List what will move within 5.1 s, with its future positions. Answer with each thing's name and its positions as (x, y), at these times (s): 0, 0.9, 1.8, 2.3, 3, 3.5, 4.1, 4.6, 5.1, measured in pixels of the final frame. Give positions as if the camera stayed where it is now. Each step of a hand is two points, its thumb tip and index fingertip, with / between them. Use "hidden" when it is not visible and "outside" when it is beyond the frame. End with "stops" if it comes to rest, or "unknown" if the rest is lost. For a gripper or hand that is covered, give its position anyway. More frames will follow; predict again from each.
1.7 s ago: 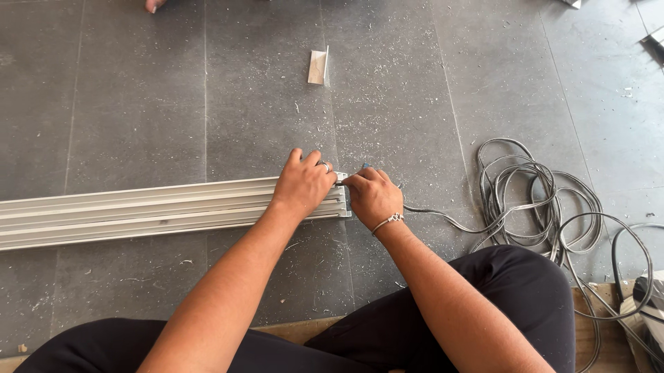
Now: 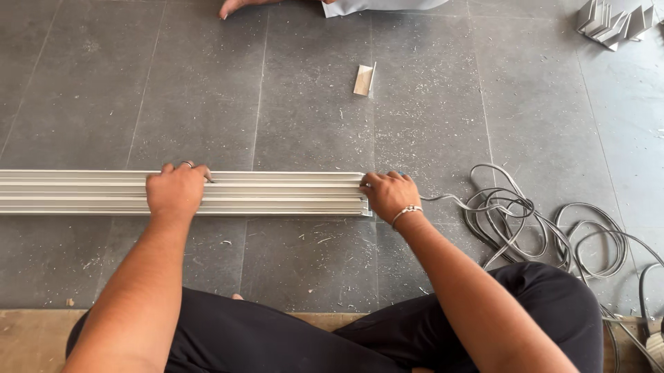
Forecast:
long ribbed aluminium profile: (140, 193) (131, 193) (186, 189) (268, 179) (253, 178) (116, 211) (134, 208) (137, 206) (125, 208)
long grey coiled seal strip: (514, 220) (527, 199) (511, 199) (525, 187) (514, 208) (492, 219) (488, 215) (489, 211) (517, 222)
left hand: (200, 179)/(208, 178) (212, 176)/(204, 169) (195, 174)/(185, 161) (121, 175)/(103, 163) (79, 176)/(45, 167) (280, 233)/(283, 182) (278, 228)/(285, 178) (279, 228)/(287, 179) (287, 227)/(289, 180)
right hand: (363, 188)/(368, 186) (407, 163)/(396, 152) (379, 175)/(379, 165) (438, 160)/(450, 154) (432, 160)/(436, 155) (303, 197)/(309, 189) (348, 188)/(350, 186) (358, 186)/(361, 186) (374, 193)/(378, 190)

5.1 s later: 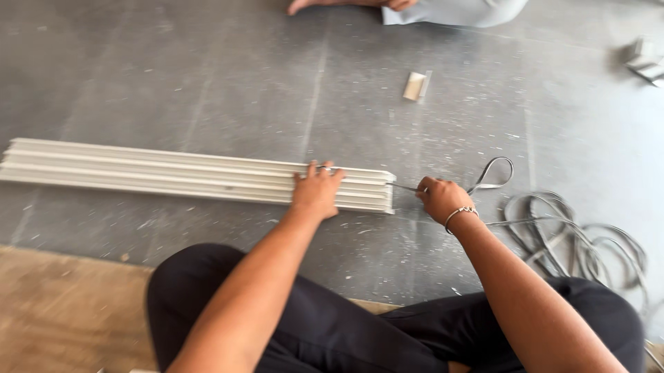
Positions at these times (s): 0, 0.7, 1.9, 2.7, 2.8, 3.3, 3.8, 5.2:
long ribbed aluminium profile: (192, 177) (228, 177) (240, 183) (258, 181) (258, 179) (257, 181) (253, 180) (253, 187)
long grey coiled seal strip: (560, 236) (566, 240) (567, 239) (574, 235) (575, 234) (580, 233) (582, 227) (566, 239)
small flat blue blade: (432, 199) (432, 199) (430, 189) (423, 179) (423, 177) (423, 174) (422, 174) (460, 182)
left hand: (334, 215)/(341, 171) (364, 216)/(366, 172) (390, 207)/(377, 173) (427, 184)/(422, 181) (427, 185)/(422, 182) (426, 183)/(422, 180) (426, 182)/(423, 178) (388, 182)/(379, 142)
right hand: (420, 193)/(423, 192) (439, 196)/(449, 205) (432, 198)/(440, 193) (424, 196)/(425, 188) (423, 197)/(424, 189) (424, 195)/(424, 188) (421, 195)/(421, 188) (441, 195)/(449, 187)

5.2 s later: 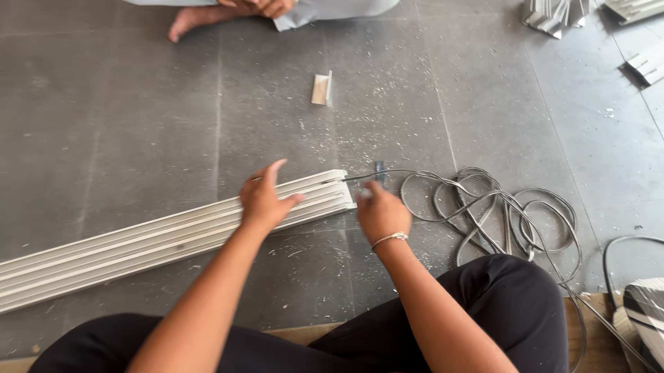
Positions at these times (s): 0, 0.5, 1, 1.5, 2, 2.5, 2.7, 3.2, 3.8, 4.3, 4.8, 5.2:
long ribbed aluminium profile: (145, 242) (130, 245) outside (278, 147) (150, 221) (89, 261) (97, 260) (129, 257) (146, 250) stops
long grey coiled seal strip: (488, 210) (488, 210) (488, 210) (488, 210) (488, 210) (475, 222) (480, 220) (490, 227) (492, 224) (490, 217) stops
left hand: (303, 197)/(282, 159) (112, 225)/(104, 270) (17, 195)/outside (235, 211)/(217, 145) (214, 240)/(206, 178) (242, 264)/(240, 206) (254, 260)/(248, 204) (332, 239)/(327, 206) (342, 224)/(342, 213) (337, 217)/(342, 215) (331, 216)/(337, 213) (320, 218)/(319, 215)
right hand: (356, 199)/(365, 188) (294, 216)/(264, 172) (276, 223)/(268, 176) (547, 99)/(449, 63) (363, 182)/(355, 171) (329, 225)/(344, 224) (360, 214)/(360, 201) (362, 236)/(361, 230) (361, 220)/(355, 214) (360, 220)/(357, 216) (356, 223)/(350, 215) (345, 221)/(348, 216)

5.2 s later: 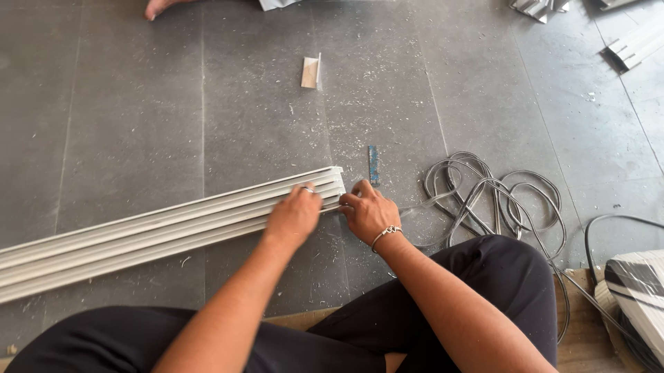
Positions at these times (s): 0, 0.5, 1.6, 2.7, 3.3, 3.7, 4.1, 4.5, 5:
long ribbed aluminium profile: (135, 238) (99, 240) (118, 228) (220, 181) (213, 181) (203, 186) (209, 181) (121, 192) (97, 198)
long grey coiled seal strip: (488, 197) (488, 217) (473, 213) (377, 160) (360, 163) (347, 170) (324, 159) (372, 181) (388, 196)
left hand: (313, 204)/(312, 202) (165, 234)/(170, 234) (185, 218)/(176, 208) (15, 227)/outside outside outside outside/(8, 242) (73, 180)/(84, 171) (246, 203)/(239, 177)
right hand: (340, 206)/(342, 201) (371, 207)/(371, 199) (319, 192)/(329, 186) (395, 172)/(403, 168) (391, 175)/(394, 169) (382, 181)/(384, 174) (396, 172)/(396, 170) (331, 186)/(323, 180) (333, 195)/(337, 193)

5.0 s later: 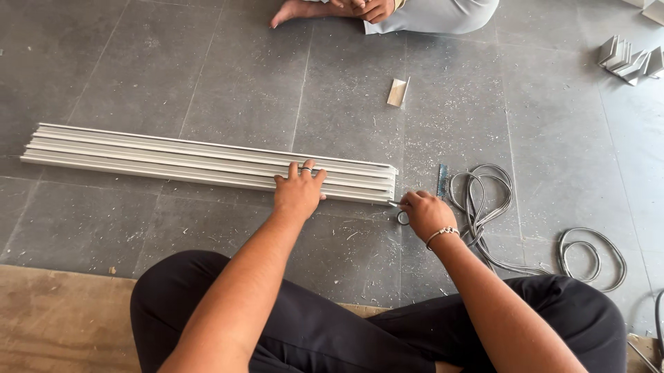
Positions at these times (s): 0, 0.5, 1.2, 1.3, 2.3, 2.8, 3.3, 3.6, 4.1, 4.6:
long ribbed aluminium profile: (211, 164) (234, 167) (234, 168) (235, 168) (218, 176) (230, 170) (234, 155) (223, 173) (214, 189) (224, 194)
long grey coiled seal strip: (486, 207) (485, 205) (484, 204) (483, 204) (499, 202) (499, 202) (499, 202) (499, 202) (499, 202) (509, 197)
small flat blue blade: (442, 181) (442, 181) (442, 181) (442, 181) (442, 181) (426, 160) (421, 184) (443, 189) (417, 219) (410, 197)
left hand: (325, 195)/(322, 171) (335, 196)/(334, 171) (336, 199)/(336, 175) (336, 198)/(335, 174) (341, 200)/(332, 172) (335, 188)/(335, 156) (336, 171)/(339, 148) (339, 186)/(343, 163) (354, 212)/(350, 186) (396, 198)/(399, 182)
right hand: (404, 206)/(407, 206) (422, 206)/(424, 207) (438, 209)/(440, 208) (440, 209)/(441, 207) (434, 193)/(452, 194) (443, 181)/(438, 173) (429, 197)/(432, 183) (446, 202)/(451, 196) (417, 226)/(416, 222) (412, 206)/(412, 203)

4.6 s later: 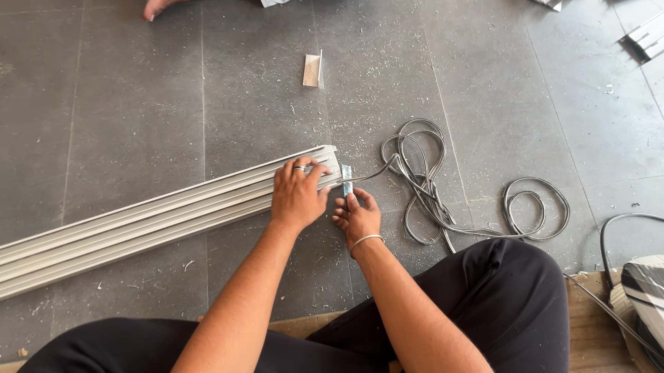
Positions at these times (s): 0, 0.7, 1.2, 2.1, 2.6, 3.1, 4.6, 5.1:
long ribbed aluminium profile: (145, 225) (143, 230) (137, 228) (132, 229) (122, 222) stops
long grey coiled seal strip: (423, 181) (421, 165) (427, 166) (428, 164) (432, 174) (411, 231) (481, 284) (464, 279)
small flat blue blade: (348, 182) (341, 173) (342, 178) (342, 182) (358, 193) stops
left hand: (328, 191)/(326, 173) (347, 179)/(341, 178) (347, 178)/(342, 175) (345, 166)/(340, 165) (332, 150)/(327, 151) (263, 201)/(262, 195) (322, 203)/(319, 194) (275, 191)/(275, 174)
right hand: (350, 193)/(351, 189) (345, 187)/(344, 184) (345, 190)/(344, 185) (336, 189)/(336, 181) (366, 191)/(377, 175) (396, 191)/(396, 188) (340, 230)/(326, 191) (372, 204)/(370, 197)

